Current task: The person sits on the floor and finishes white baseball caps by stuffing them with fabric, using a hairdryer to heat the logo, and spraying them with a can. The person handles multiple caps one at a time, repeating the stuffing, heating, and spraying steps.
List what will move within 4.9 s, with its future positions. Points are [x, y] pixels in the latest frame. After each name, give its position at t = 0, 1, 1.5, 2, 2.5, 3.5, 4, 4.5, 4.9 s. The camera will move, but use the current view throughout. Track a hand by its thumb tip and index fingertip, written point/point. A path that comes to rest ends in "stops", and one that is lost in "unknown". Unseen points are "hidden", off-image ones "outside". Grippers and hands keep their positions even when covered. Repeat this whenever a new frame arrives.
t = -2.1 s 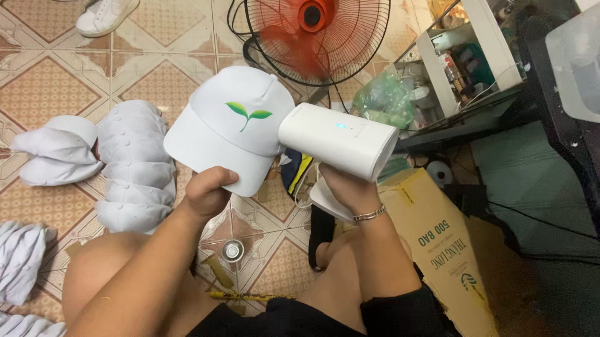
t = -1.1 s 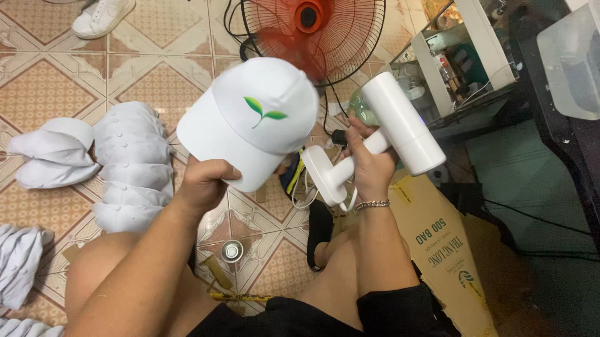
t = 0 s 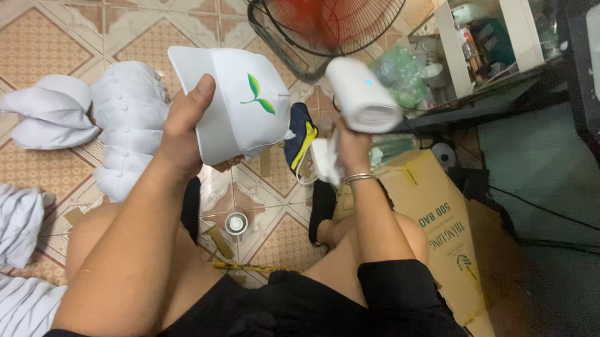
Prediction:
white baseball cap with green leaf logo: [236, 105] [245, 80] [299, 133] [300, 136] [299, 139] [293, 129] [293, 136] [295, 137] [264, 94]
white handheld steamer dryer: [356, 110] [302, 205] stops
left hand: [208, 81]/[244, 96] [221, 93]/[242, 80] [273, 160]/[298, 128] [271, 181]/[303, 155] [269, 188]/[300, 164] [256, 173]/[291, 150] [261, 179]/[294, 160] [270, 185]/[297, 166] [247, 132]/[273, 104]
right hand: [334, 119]/[336, 119] [298, 132]/[304, 132] [356, 89]/[334, 77] [346, 96]/[329, 80] [348, 99]/[329, 82] [355, 101]/[328, 82] [360, 93]/[321, 81] [366, 94]/[323, 79] [372, 91]/[345, 81]

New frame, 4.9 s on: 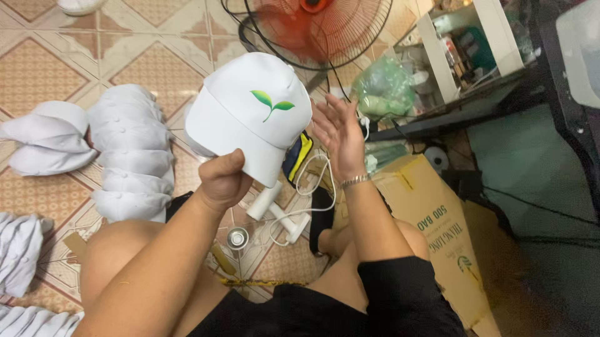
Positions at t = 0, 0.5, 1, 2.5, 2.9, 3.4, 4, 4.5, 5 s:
white baseball cap with green leaf logo: [250, 114] [254, 111] [298, 118] [220, 93] [173, 94] [166, 78] [211, 95] [237, 105] [246, 111]
metal spray can: [237, 238] [237, 238] [237, 238] [237, 238] [238, 249] [241, 217] [330, 188] [330, 166] [324, 153]
brown patterned fabric: hidden hidden [266, 136] [246, 193] stops
watermelon plush toy: hidden hidden [221, 115] [219, 203] stops
bright green cloth: hidden hidden [294, 145] [271, 168] stops
left hand: [235, 152]/[260, 122] [285, 171]/[280, 137] [280, 163]/[288, 124] [210, 145]/[220, 104] [105, 140]/[152, 74] [99, 128]/[136, 65] [179, 134]/[195, 78] [228, 158]/[239, 114] [229, 161]/[248, 121]
right hand: [355, 103]/[330, 94] [275, 156]/[274, 136] [320, 128]/[322, 142] [258, 187]/[268, 157] [249, 258]/[226, 235] [244, 220]/[249, 184] [351, 155]/[339, 104] [301, 151]/[326, 119] [295, 149]/[322, 115]

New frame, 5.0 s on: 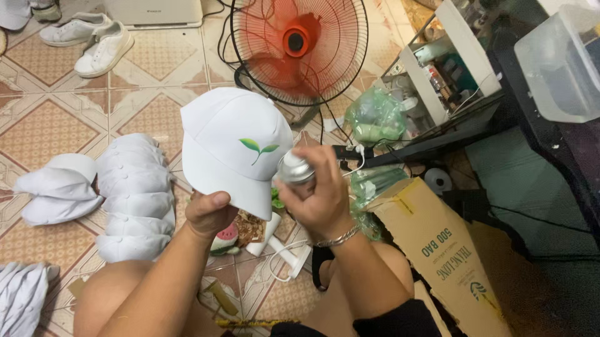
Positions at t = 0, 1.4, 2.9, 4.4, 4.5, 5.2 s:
white baseball cap with green leaf logo: [234, 148] [230, 138] [203, 165] [298, 244] [286, 264] [276, 322]
metal spray can: [299, 183] [290, 187] [264, 264] hidden hidden hidden
left hand: [220, 196]/[239, 156] [252, 221]/[251, 186] [199, 163]/[212, 147] outside/[329, 252] outside/[316, 283] outside
right hand: [279, 179]/[299, 146] [276, 187]/[293, 152] [255, 238]/[263, 227] [395, 171]/[386, 174] [402, 199]/[394, 198] outside

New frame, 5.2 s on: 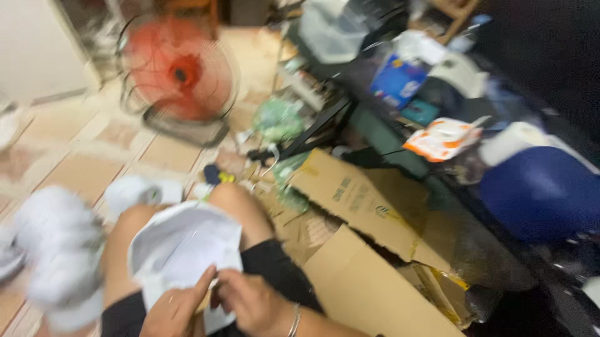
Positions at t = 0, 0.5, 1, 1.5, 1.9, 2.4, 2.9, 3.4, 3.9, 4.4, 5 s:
white baseball cap with green leaf logo: [186, 255] [177, 260] [183, 262] [189, 259] [188, 264] [189, 259] [189, 244] [182, 247] [184, 262] [188, 267] [195, 264]
brown cardboard strip: [212, 295] [189, 314] [168, 250] [182, 273] [186, 295] [186, 279] [188, 261] [187, 263] [186, 271] [187, 267] [191, 260]
left hand: [201, 303]/[206, 269] [185, 317]/[194, 280] [181, 285]/[169, 285] [175, 293]/[164, 297] [172, 297]/[160, 304] [172, 276]/[118, 266] [162, 279]/[111, 255] [157, 267]/[118, 246] [130, 277]/[128, 269] [157, 286]/[172, 251] [166, 311]/[187, 256]
right hand: [227, 291]/[218, 284] [222, 292]/[197, 274] [194, 240]/[191, 236] [203, 265]/[205, 259] [206, 282]/[207, 281] [202, 283]/[195, 280] [213, 261]/[223, 227] [216, 252]/[243, 207] [236, 238]/[225, 238] [239, 242]/[215, 251] [230, 237]/[230, 216]

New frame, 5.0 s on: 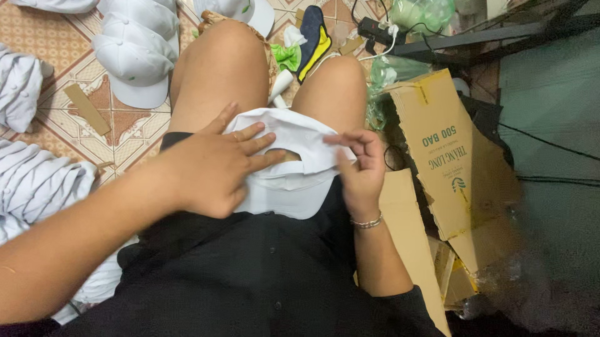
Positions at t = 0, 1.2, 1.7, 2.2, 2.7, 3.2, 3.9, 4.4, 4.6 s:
white baseball cap with green leaf logo: [286, 161] [254, 194] [247, 201] [253, 199] [269, 189] outside outside outside outside
white baseball cap with green leaf logo: [234, 10] [234, 10] [234, 10] [234, 10] [234, 10] [234, 10] [234, 10] outside outside
left hand: [240, 190]/[283, 148] [222, 213]/[258, 192] [213, 194]/[251, 172] [197, 227]/[253, 180] [242, 171]/[269, 156] outside outside [241, 2]/outside [280, 14]/[271, 2]
right hand: [333, 156]/[348, 134] [333, 136]/[325, 112] [266, 123]/[269, 141] [284, 115]/[284, 133] [256, 130]/[274, 135] [355, 72]/[355, 65] [335, 115]/[338, 108] [329, 115]/[333, 111] [326, 103]/[331, 99]

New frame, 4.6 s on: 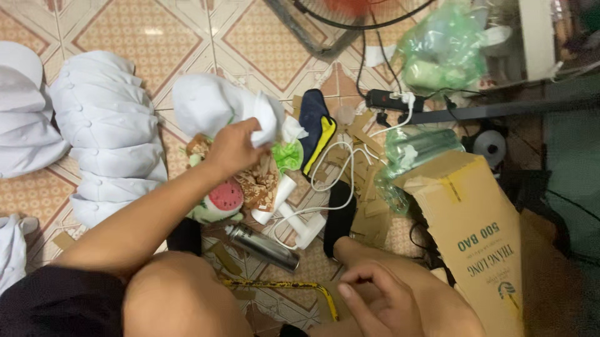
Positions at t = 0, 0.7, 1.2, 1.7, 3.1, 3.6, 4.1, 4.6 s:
watermelon plush toy: [217, 198] [217, 198] [217, 198] hidden outside outside outside outside
white baseball cap with green leaf logo: [223, 108] outside outside [219, 236] outside outside outside outside
left hand: [274, 146]/[262, 132] outside outside [180, 284]/[160, 243] outside outside outside outside
right hand: [342, 287]/[347, 279] outside outside outside outside outside outside outside

